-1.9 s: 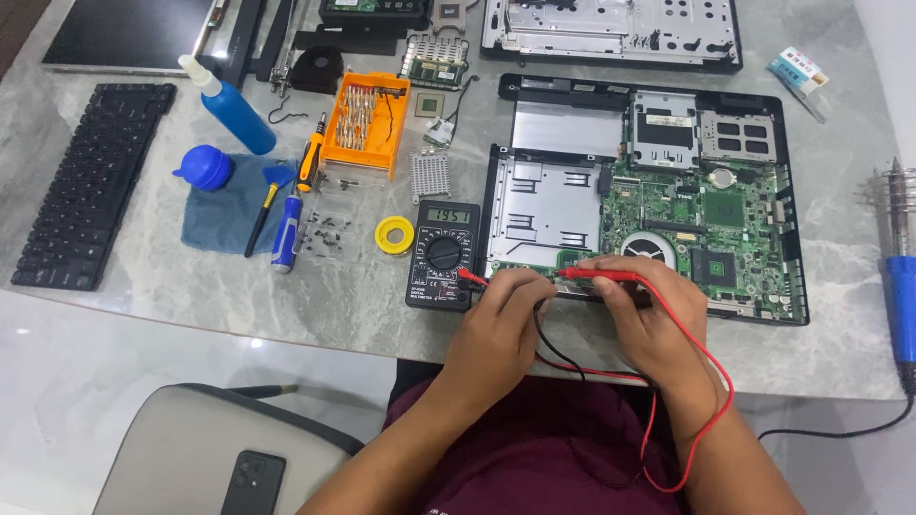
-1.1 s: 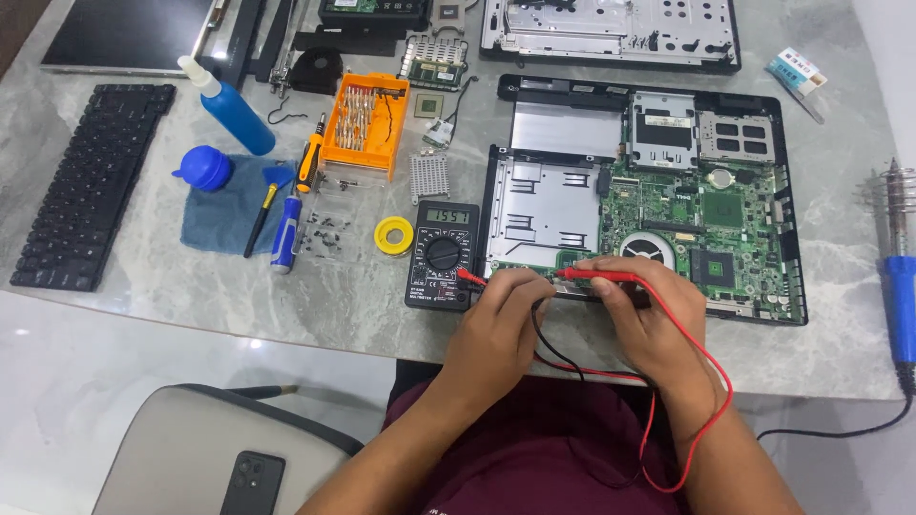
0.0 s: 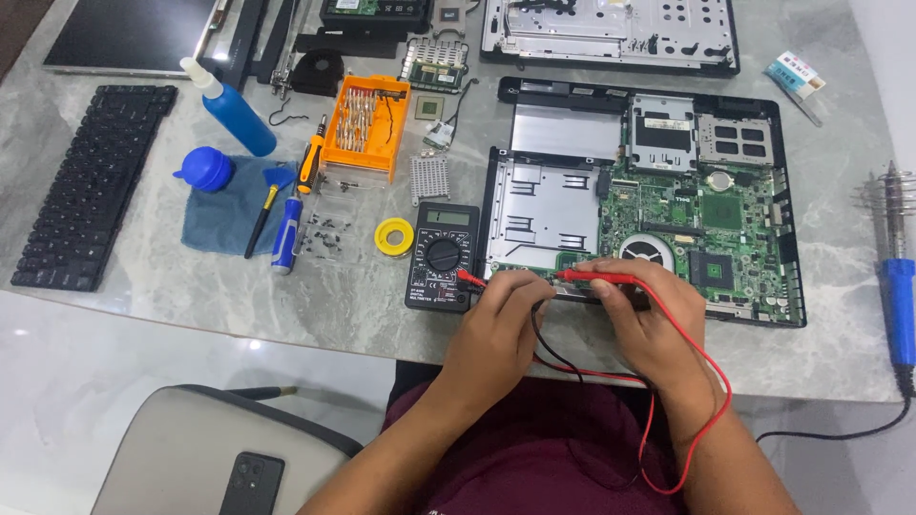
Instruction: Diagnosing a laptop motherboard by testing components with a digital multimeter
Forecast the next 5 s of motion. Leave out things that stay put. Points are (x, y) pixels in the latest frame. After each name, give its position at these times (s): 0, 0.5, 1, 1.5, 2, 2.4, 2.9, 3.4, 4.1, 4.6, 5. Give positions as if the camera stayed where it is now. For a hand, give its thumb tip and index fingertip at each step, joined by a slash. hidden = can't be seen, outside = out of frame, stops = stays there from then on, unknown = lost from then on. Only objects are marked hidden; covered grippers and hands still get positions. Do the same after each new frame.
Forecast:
red multimeter probe: (594, 276) (595, 275) (594, 275) (596, 276) (597, 275) (634, 271) (656, 272) stops
black multimeter probe: (540, 299) (538, 298) (536, 297) (537, 297) (537, 296) (541, 307) (553, 273) (567, 269) stops
left hand: (541, 302)/(555, 289) (541, 300)/(555, 287) (540, 298)/(554, 285) (541, 297)/(555, 284) (538, 297)/(556, 283) (545, 300)/(561, 290) (561, 279)/(567, 267) (576, 274)/(579, 245) (580, 277)/(584, 260) (582, 279)/(585, 265) (582, 280)/(583, 268)
right hand: (594, 278)/(598, 270) (595, 276)/(598, 268) (593, 276)/(597, 269) (593, 277)/(597, 267) (593, 276)/(597, 268) (649, 273)/(658, 266) (669, 266)/(690, 265) (658, 262)/(677, 265) stops

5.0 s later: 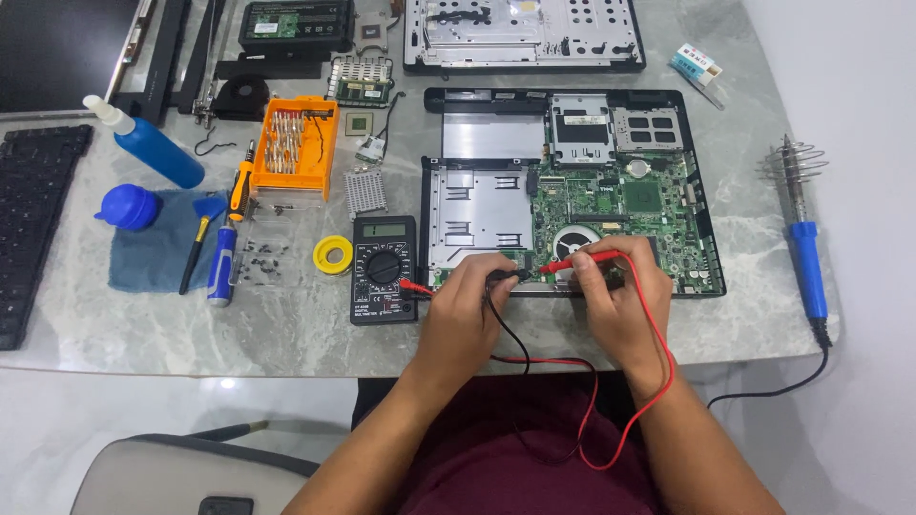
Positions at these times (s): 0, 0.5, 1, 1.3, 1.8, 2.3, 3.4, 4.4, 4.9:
red multimeter probe: (577, 260) (576, 262) (571, 264) (571, 263) (573, 263) (572, 263) (569, 265) (563, 276) (563, 276)
right hand: (581, 253)/(595, 254) (582, 257)/(595, 252) (583, 253)/(594, 251) (578, 253)/(590, 254) (582, 252)/(596, 251) (577, 253)/(591, 254) (573, 257)/(587, 255) (550, 279)/(566, 274) (559, 278)/(570, 272)

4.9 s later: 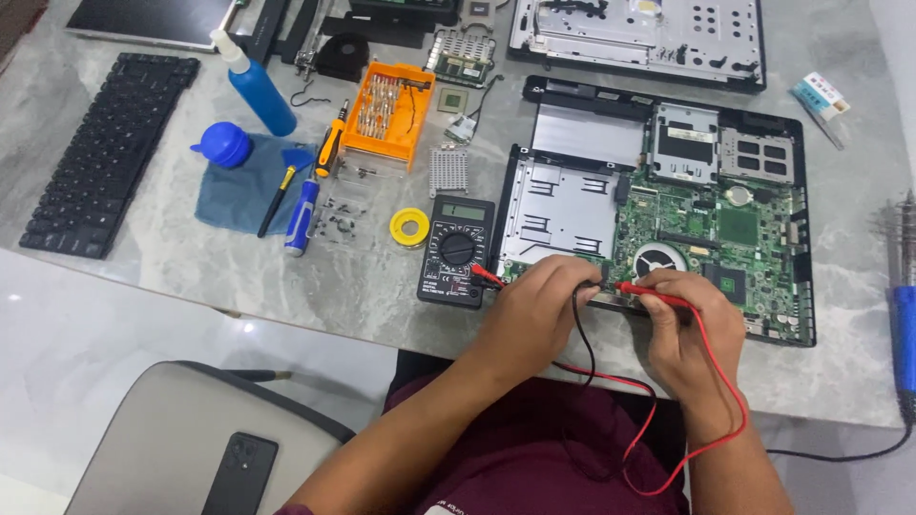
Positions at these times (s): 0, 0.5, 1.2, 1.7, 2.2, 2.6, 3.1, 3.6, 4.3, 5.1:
red multimeter probe: (651, 293) (715, 278) (678, 263) (674, 261) (673, 261) (671, 263) stops
left hand: (590, 289)/(597, 275) (593, 286)/(601, 273) (611, 283)/(613, 275) (604, 280)/(607, 271) (605, 283)/(610, 274) (606, 285)/(611, 278) (605, 286)/(607, 278) (596, 288)/(603, 278) stops
right hand: (647, 294)/(660, 291) (747, 275)/(762, 279) (680, 252)/(693, 249) (678, 252)/(690, 248) (674, 255)/(689, 247) (679, 257)/(688, 254) (675, 255)/(687, 253) stops

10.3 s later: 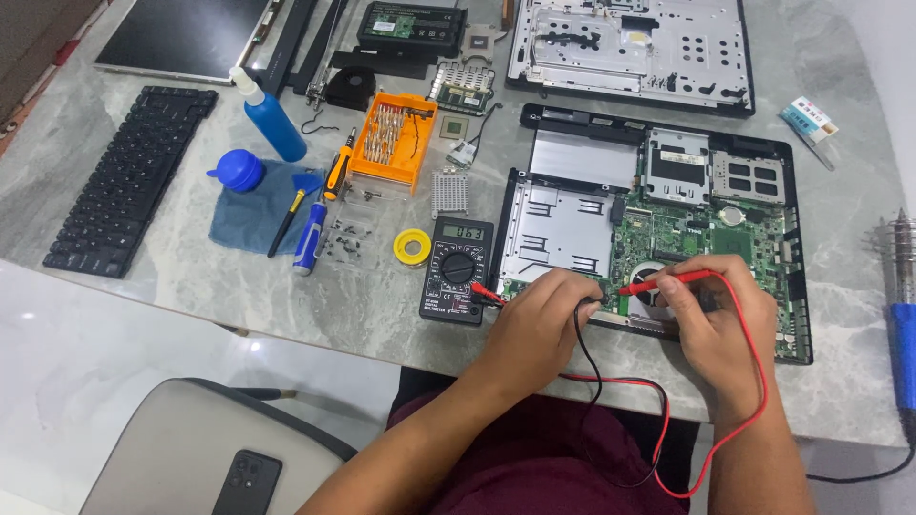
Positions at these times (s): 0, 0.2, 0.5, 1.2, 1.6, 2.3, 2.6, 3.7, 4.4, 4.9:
red multimeter probe: (657, 283) (657, 284) (657, 283) (661, 284) (704, 276) (718, 177) (689, 194) (678, 207) (669, 206) (664, 209)
black multimeter probe: (588, 299) (589, 299) (589, 299) (588, 301) (586, 302) (605, 198) (604, 210) (608, 217) (601, 216) (600, 216)
left hand: (591, 304)/(598, 295) (591, 305)/(598, 297) (590, 305)/(598, 297) (592, 304)/(598, 297) (595, 305)/(602, 295) (617, 206)/(619, 193) (604, 216)/(607, 207) (606, 220)/(611, 210) stops
right hand: (665, 277)/(677, 273) (663, 277)/(677, 275) (665, 277)/(678, 273) (670, 277)/(685, 274) (729, 263)/(746, 265) (741, 157)/(756, 153) (694, 181)/(709, 171) (681, 194)/(691, 189) (659, 204)/(675, 203) (659, 207)/(676, 203)

